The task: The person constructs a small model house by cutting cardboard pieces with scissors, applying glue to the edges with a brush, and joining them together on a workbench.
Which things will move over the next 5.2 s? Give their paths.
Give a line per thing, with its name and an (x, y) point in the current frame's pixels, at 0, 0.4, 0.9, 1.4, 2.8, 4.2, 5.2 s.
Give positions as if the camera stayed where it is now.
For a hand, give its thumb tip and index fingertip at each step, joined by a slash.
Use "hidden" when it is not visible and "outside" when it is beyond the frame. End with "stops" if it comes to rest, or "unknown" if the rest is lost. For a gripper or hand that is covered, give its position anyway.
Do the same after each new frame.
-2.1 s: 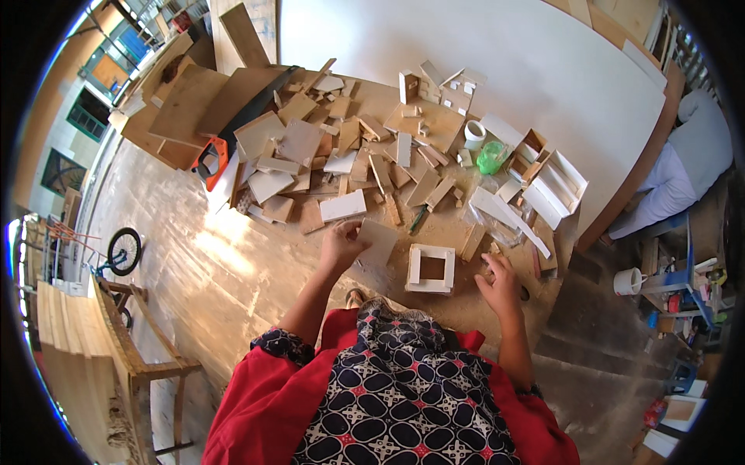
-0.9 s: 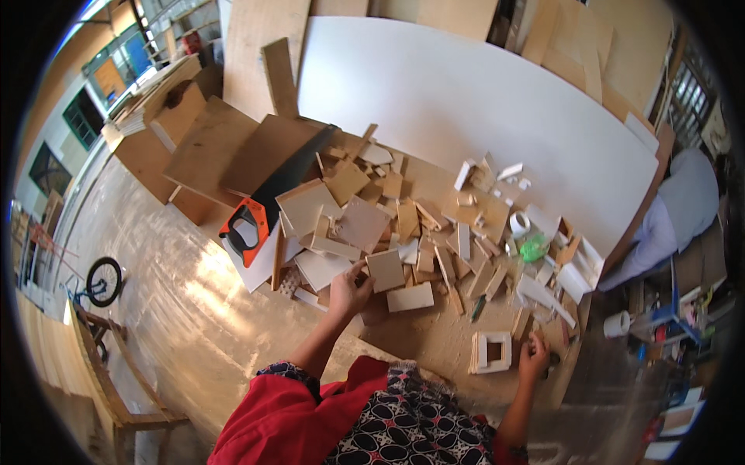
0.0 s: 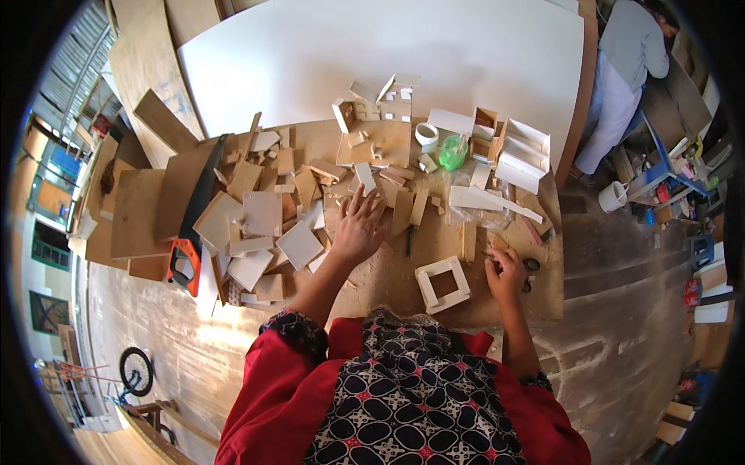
white and brown base board: (218, 277) (218, 277) (218, 277) (215, 274) (253, 274) (379, 294) (377, 296)
left hand: (384, 231)/(383, 202) (367, 226)/(362, 197) (343, 276)/(335, 237) (220, 295)/(210, 279) (247, 296)/(239, 301) (405, 307)/(398, 289) (420, 288)/(418, 292)
right hand: (490, 261)/(490, 252) (490, 264)/(490, 254) (420, 245)/(422, 225) (335, 267)/(337, 216) (314, 266)/(316, 244) (474, 279)/(473, 264) (470, 283)/(464, 278)

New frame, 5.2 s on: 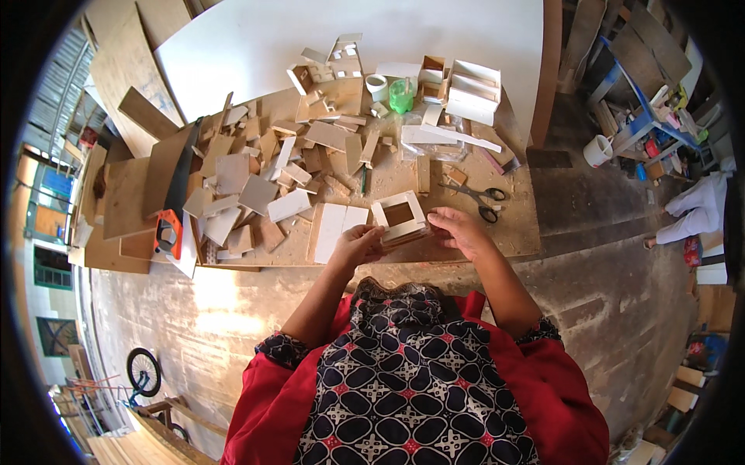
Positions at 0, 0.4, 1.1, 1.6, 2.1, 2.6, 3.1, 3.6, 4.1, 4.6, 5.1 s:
white square model house frame: (399, 216) (400, 219) (334, 234) (332, 233) (335, 233) (338, 231) (336, 232) (338, 232) (339, 233) (342, 243) (347, 246)
white and brown base board: (338, 234) (338, 234) (338, 234) (338, 234) (341, 238) (343, 236) (339, 236) (339, 236) (339, 236) (343, 245) (348, 249)
left hand: (380, 226)/(382, 233) (388, 234)/(387, 237) (339, 257)/(337, 261) (336, 266)/(337, 266) (313, 255)/(310, 240) (319, 256)/(315, 240) (321, 257)/(312, 234) (323, 255)/(328, 239) (307, 270)/(307, 262) (323, 275)/(341, 270) (329, 277)/(336, 263)
right hand: (430, 217)/(427, 216) (428, 225)/(434, 209) (359, 223)/(359, 203) (360, 225)/(360, 197) (372, 254)/(364, 203) (367, 260)/(364, 203) (361, 258)/(360, 209) (355, 255)/(354, 244) (365, 211)/(366, 200) (375, 219)/(375, 212) (389, 235)/(386, 231)

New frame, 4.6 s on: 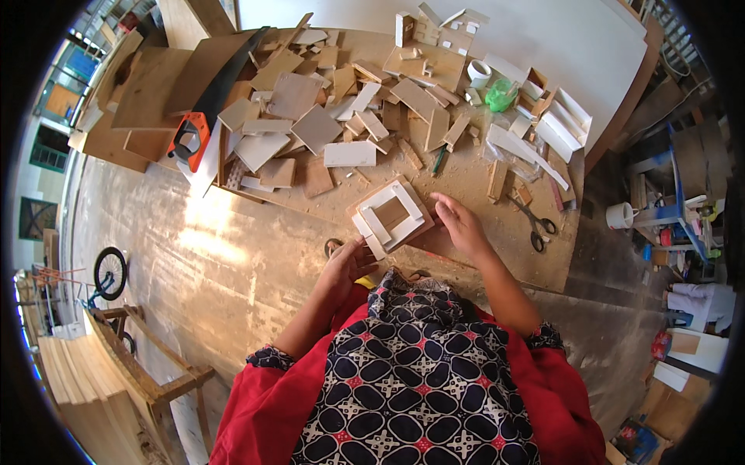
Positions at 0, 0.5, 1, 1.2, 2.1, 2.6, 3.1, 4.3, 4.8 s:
white square model house frame: (391, 215) (397, 220) (418, 217) (427, 216) (436, 214) stops
white and brown base board: (391, 217) (395, 223) (417, 220) (422, 217) (431, 215) stops
left hand: (357, 240)/(374, 239) (364, 245)/(373, 232) (382, 226)/(393, 219) (389, 218)/(396, 211) (396, 210)/(397, 202) (402, 240)/(395, 198) (413, 242)/(397, 197) (419, 244)/(399, 198) unknown
right hand: (437, 204)/(433, 195) (443, 224)/(436, 217) (457, 232)/(448, 227) (456, 235)/(450, 233) (464, 238)/(466, 233) (465, 183)/(461, 181) (449, 185)/(449, 184) (441, 184)/(444, 191) (444, 182)/(444, 189)

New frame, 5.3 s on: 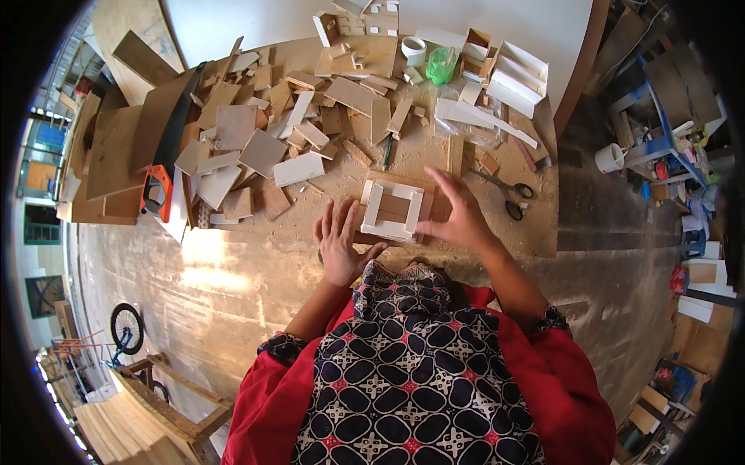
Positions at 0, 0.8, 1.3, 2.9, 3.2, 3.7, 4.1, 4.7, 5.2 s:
left hand: (385, 244)/(356, 203) (388, 248)/(398, 218) (387, 243)/(394, 222) (354, 228)/(354, 202) (355, 232)/(356, 213) (355, 229)/(355, 212) (353, 231)/(356, 212) (352, 235)/(348, 205) (351, 237)/(330, 217)
right hand: (420, 224)/(426, 172) (418, 252)/(432, 227) (414, 247)/(423, 237) (412, 249)/(425, 239) (412, 250)/(425, 242) (411, 250)/(423, 239) (409, 249)/(422, 237) (486, 196)/(484, 192) (486, 95)/(487, 84)

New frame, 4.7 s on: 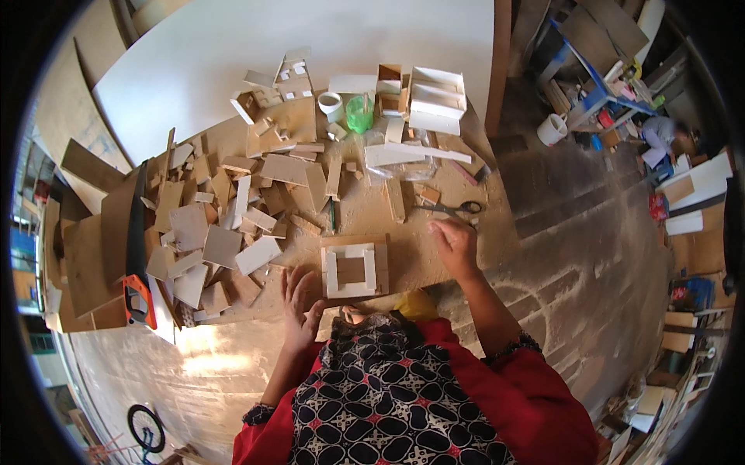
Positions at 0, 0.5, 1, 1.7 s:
left hand: (323, 302)/(311, 276) (323, 305)/(299, 291) (382, 296)/(309, 292) (377, 292)/(306, 298)
right hand: (434, 227)/(431, 224) (408, 130)/(406, 118) (357, 105)/(361, 98) (358, 105)/(357, 101)

